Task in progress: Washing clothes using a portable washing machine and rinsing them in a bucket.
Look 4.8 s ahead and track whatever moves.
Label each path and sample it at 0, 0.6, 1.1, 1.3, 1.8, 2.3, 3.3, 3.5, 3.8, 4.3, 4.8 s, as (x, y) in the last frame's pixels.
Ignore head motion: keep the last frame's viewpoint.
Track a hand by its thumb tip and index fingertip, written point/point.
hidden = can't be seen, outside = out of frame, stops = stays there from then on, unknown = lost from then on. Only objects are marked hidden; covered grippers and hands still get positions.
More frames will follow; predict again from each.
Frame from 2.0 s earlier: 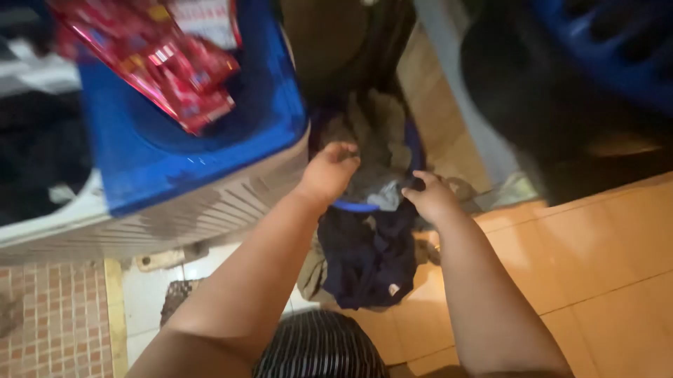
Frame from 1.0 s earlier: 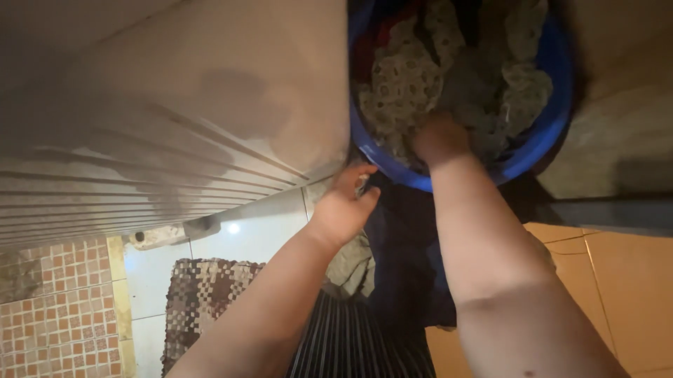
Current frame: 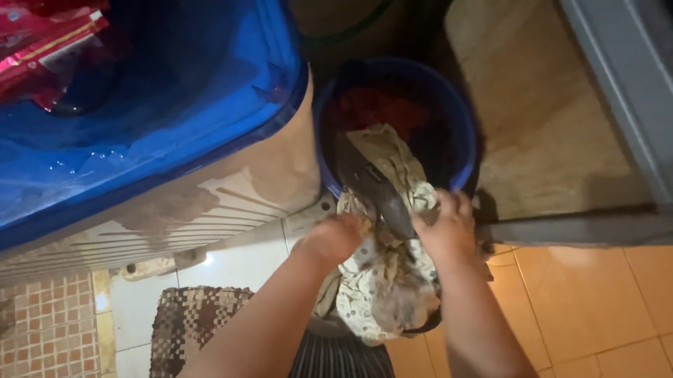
cream patterned and gray clothes bundle: (385, 247) (393, 277) stops
blue and coral red clothes bundle: (394, 118) (394, 118) (394, 118) (394, 118) (361, 132) (397, 231) (290, 267) stops
maroon and olive green clothes bundle: hidden hidden hidden hidden hidden (363, 119) (363, 119) (363, 119) (360, 134) (368, 134) hidden
left hand: (358, 250)/(358, 244) (345, 226)/(344, 207) (344, 228)/(345, 197) (339, 225)/(346, 191) (335, 227)/(349, 182) (334, 215)/(335, 209) (370, 215)/(369, 194) (365, 215)/(366, 193) (367, 215)/(368, 189) (369, 209)/(358, 175) (408, 185)/(402, 124)
right hand: (414, 215)/(440, 192) (385, 293)/(388, 281) (390, 217)/(396, 214) (363, 186)/(365, 175) (364, 161)/(372, 146) (443, 269)/(436, 272) (381, 203)/(386, 190) (374, 213)/(370, 197) (372, 210)/(371, 206) (400, 159)/(403, 150) outside

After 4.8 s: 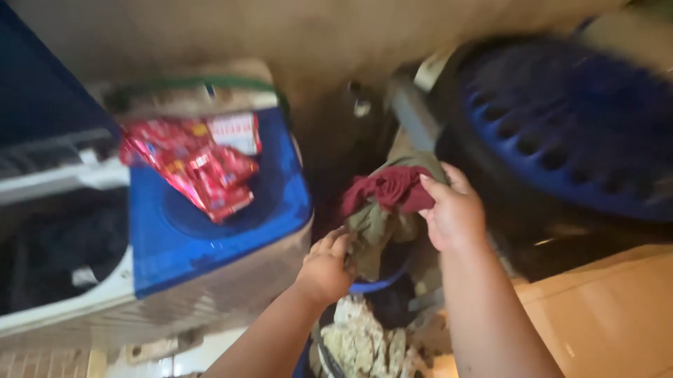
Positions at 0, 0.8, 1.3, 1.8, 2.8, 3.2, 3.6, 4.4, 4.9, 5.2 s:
maroon and olive green clothes bundle: (387, 208) hidden hidden hidden hidden hidden hidden outside (79, 250) (46, 248)
left hand: (354, 264)/(351, 234) (479, 257)/(428, 147) (533, 125)/(514, 58) unknown

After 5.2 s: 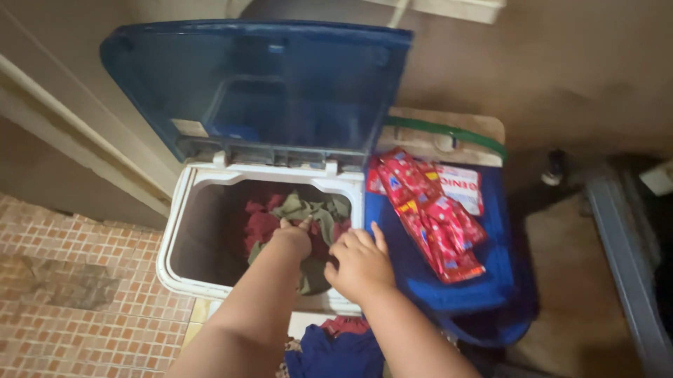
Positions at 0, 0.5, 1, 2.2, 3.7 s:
left hand: (297, 252)/(311, 217) (366, 231)/(369, 211) (540, 321)/(565, 302) outside/(615, 367) (444, 340)/(452, 319)
right hand: (329, 265)/(333, 255) (381, 279)/(384, 261) outside outside (446, 326)/(447, 311)

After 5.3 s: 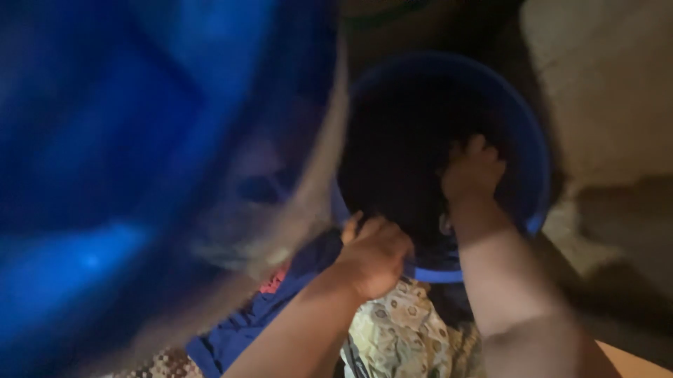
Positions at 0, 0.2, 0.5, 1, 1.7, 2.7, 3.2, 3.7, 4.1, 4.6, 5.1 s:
brown and yellow patterned cloth bundle: hidden hidden hidden (473, 153) (461, 154) (480, 174) outside outside outside stops
left hand: (396, 264)/(407, 255) (404, 257)/(414, 247) (410, 251)/(422, 240) (410, 253)/(424, 240) (401, 252)/(411, 249) (608, 267)/(648, 243) unknown
right hand: (446, 163)/(455, 146) (441, 159)/(447, 154) (434, 151)/(435, 146) (439, 145)/(433, 140) (542, 141)/(515, 119) outside unknown

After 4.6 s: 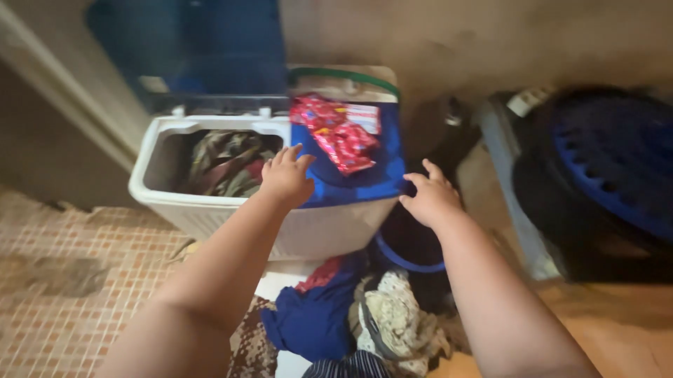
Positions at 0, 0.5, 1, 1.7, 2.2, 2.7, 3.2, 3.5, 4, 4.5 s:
round blue perforated plastic cover: (620, 163) (620, 163) outside outside outside outside outside outside outside outside
khaki gray-green garment: hidden hidden hidden (602, 194) (602, 194) (602, 194) (602, 194) (602, 194) (603, 184) (659, 157)
left hand: (309, 182)/(313, 158) (398, 206)/(411, 183) (503, 218)/(518, 197) (630, 209)/(642, 171) outside outside outside (669, 249)/outside (603, 214)/(611, 183) (643, 214)/(615, 135)
right hand: (402, 201)/(407, 176) (518, 252)/(529, 224) (627, 246)/(648, 234) outside outside outside outside outside (614, 231)/(660, 194) outside

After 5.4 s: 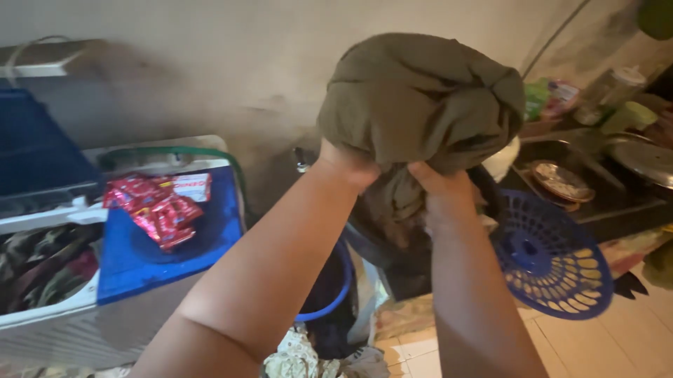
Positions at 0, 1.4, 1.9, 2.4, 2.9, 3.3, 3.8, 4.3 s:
khaki gray-green garment: (419, 105) (49, 263) stops
dark mauve-brown garment: (400, 229) (400, 229) (400, 229) (400, 229) (383, 215) (397, 201) (362, 193) (365, 131)
left hand: (347, 96)/(381, 80) outside (143, 170)/(139, 150) (329, 183)/(332, 163) (343, 206)/(344, 189) (358, 207)/(351, 177) (372, 207)/(370, 200) (385, 99)/(383, 89)
right hand: (415, 162)/(425, 129) (74, 254)/(86, 231) (197, 185)/(206, 164) (391, 209)/(424, 183) (403, 215)/(424, 200) (434, 197)/(444, 184) (354, 210)/(376, 176) (380, 238)/(410, 192)

